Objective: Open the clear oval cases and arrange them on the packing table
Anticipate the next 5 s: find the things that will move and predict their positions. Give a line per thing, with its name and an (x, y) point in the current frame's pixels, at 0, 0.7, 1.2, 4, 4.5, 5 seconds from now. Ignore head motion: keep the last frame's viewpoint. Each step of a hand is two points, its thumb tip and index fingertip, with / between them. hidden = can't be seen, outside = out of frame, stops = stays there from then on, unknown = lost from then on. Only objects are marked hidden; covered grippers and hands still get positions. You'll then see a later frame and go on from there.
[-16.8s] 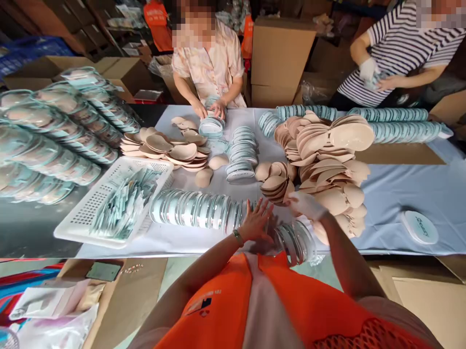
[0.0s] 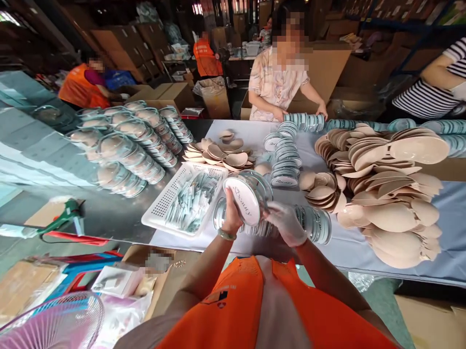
stack of clear oval cases: (248, 197) (251, 190) (278, 193) (291, 204) (278, 202) (276, 203)
left hand: (230, 187)/(250, 187) (250, 186)/(261, 182) (265, 188)/(265, 184) (272, 188)/(272, 181) (255, 188)/(257, 181) (254, 185)/(261, 183)
right hand: (261, 212)/(260, 207) (274, 210)/(282, 192) (292, 199)/(288, 198) (298, 198)/(302, 192) unknown

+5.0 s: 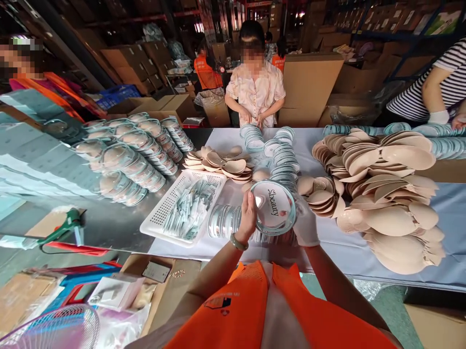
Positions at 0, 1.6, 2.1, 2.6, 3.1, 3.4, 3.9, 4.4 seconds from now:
stack of clear oval cases: (272, 207) (279, 193) (295, 193) (293, 201) (299, 194) (327, 193) (287, 160) (261, 177)
right hand: (280, 208)/(284, 200) (285, 193)/(281, 192) (295, 211)/(293, 197) (285, 218)/(284, 214) (309, 202)/(305, 205) (342, 198)/(339, 198) (294, 165)/(295, 173) (272, 178)/(271, 180)

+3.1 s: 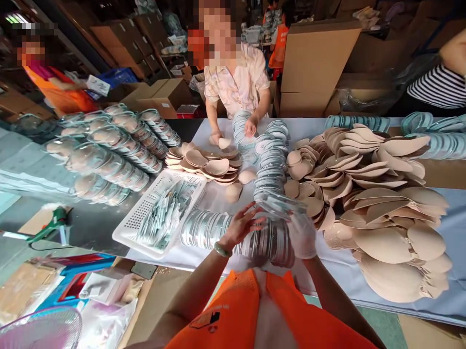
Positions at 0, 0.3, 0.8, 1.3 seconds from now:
stack of clear oval cases: (280, 206) (313, 205) (269, 164) (242, 181)
left hand: (254, 210)/(254, 203) (253, 220)/(251, 209) (237, 201)/(234, 189) (239, 182)/(242, 176)
right hand: (290, 216)/(286, 218) (329, 214)/(326, 212) (275, 171)/(278, 179) (254, 183)/(253, 184)

